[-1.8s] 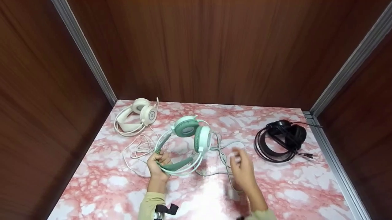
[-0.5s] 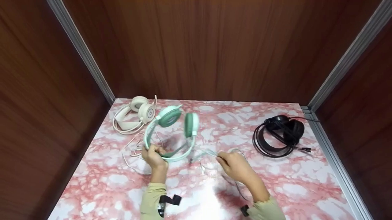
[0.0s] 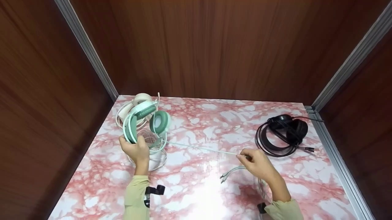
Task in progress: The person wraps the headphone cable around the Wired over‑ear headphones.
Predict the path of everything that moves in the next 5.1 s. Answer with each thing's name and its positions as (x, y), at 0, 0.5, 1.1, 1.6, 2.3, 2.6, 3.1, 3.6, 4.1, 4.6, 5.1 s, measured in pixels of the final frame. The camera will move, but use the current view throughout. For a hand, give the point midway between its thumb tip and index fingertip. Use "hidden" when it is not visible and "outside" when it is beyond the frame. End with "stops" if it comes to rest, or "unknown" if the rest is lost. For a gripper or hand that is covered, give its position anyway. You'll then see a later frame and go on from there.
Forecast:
mint green headphones: (146, 125) (160, 129) (195, 156) (203, 135) (158, 119) (141, 120) (163, 130) (187, 159) (203, 165) (190, 126) (151, 121)
left hand: (140, 135) (154, 128) (179, 139) (179, 133) (142, 133) (130, 132) (152, 125) (179, 135) (182, 144) (170, 130) (139, 135)
right hand: (242, 157) (236, 136) (240, 116) (224, 138) (232, 157) (240, 157) (248, 149) (250, 137) (235, 125) (227, 147) (239, 152)

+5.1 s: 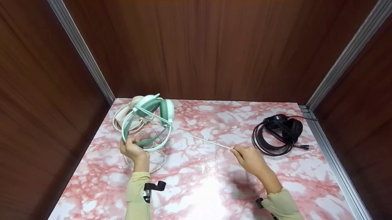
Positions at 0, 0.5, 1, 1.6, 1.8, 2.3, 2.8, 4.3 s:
mint green headphones: (149, 122) (144, 124) (155, 129) (181, 154) (187, 160) (200, 166) (200, 139) (163, 125)
left hand: (137, 136) (131, 134) (139, 126) (169, 134) (175, 137) (186, 141) (177, 134) (146, 131)
right hand: (236, 151) (241, 151) (245, 145) (246, 126) (244, 125) (242, 124) (224, 145) (231, 164)

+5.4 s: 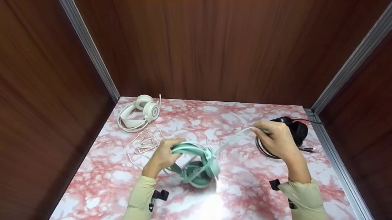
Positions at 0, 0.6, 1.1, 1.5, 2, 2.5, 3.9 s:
mint green headphones: (196, 164) (209, 173) (206, 146) (205, 142) (206, 147) (214, 153) (237, 125)
left hand: (188, 145) (188, 150) (184, 144) (185, 149) (189, 154) (198, 155) (202, 163)
right hand: (255, 127) (245, 131) (228, 152) (225, 154) (230, 156) (230, 157) (250, 123)

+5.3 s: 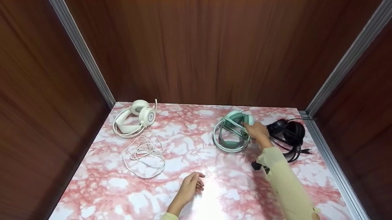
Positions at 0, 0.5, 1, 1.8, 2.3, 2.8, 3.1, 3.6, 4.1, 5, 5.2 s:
white headphones: (135, 119) (135, 119) (135, 119) (135, 116) (135, 126) (164, 145) (187, 156) (196, 158) (223, 165) (226, 162) (222, 153)
left hand: (204, 173) (205, 178) (182, 165) (138, 125) (149, 135) (172, 157) (187, 169) (186, 167) (190, 181) (193, 187) (195, 188)
right hand: (251, 125) (244, 145) (228, 168) (202, 174) (198, 173) (200, 173) (210, 167) (210, 168) (230, 173) (212, 143) (220, 134)

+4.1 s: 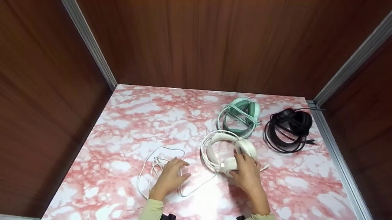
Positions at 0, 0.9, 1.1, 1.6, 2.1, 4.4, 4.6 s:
white headphones: (228, 153) (231, 150) (228, 142) (239, 147) (247, 155) (233, 134) (238, 126)
left hand: (192, 167) (195, 173) (198, 174) (196, 173) (194, 172) (224, 148) (222, 152)
right hand: (234, 161) (216, 130) (226, 121) (266, 136) (268, 147) (266, 137) (266, 130)

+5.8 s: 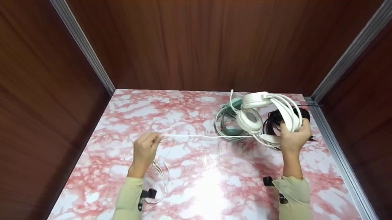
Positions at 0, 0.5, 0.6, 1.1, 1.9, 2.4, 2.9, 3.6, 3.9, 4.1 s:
white headphones: (269, 119) (252, 125) (245, 133) (232, 158) (244, 122) (262, 117) (263, 114) (292, 110) (294, 113) (298, 115)
left hand: (165, 135) (176, 108) (180, 100) (189, 96) (208, 145) (190, 156) (193, 161) (174, 161) (170, 157) (168, 150)
right hand: (289, 120) (274, 123) (266, 126) (260, 140) (277, 128) (294, 123) (291, 123) (314, 120) (317, 121) (319, 120)

